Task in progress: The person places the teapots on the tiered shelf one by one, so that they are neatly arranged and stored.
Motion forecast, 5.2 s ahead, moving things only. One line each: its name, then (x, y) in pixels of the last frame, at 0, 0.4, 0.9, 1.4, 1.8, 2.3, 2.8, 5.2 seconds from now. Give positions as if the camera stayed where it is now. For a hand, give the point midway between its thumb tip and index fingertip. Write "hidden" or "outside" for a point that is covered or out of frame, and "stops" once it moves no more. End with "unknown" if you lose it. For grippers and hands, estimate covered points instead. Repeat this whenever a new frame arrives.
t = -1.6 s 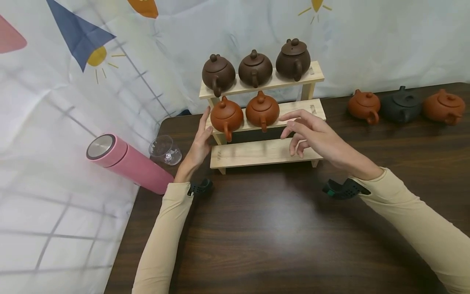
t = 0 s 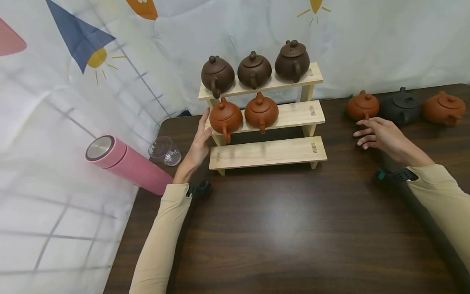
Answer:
reddish-brown clay teapot: (363, 106) (363, 106) (363, 108) (362, 96) (333, 102) (306, 107) (302, 107) (299, 107)
right hand: (356, 120) (352, 117) (358, 121) (363, 119) (343, 127) (315, 125) (307, 125) unknown

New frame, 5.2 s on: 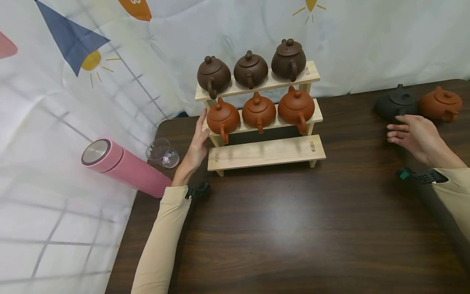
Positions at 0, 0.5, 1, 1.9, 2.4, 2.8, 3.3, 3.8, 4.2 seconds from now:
black clay teapot: (397, 105) (397, 105) (383, 103) (346, 98) (264, 162) (251, 161) (241, 154) (234, 154) (231, 152)

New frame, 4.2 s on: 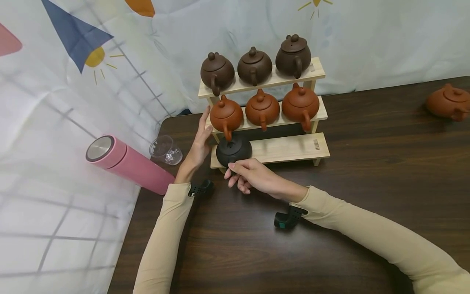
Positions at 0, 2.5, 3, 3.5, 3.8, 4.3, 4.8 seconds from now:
reddish-brown clay teapot: (448, 101) (448, 101) (435, 98) (426, 95) (402, 73) (306, 131) (297, 150)

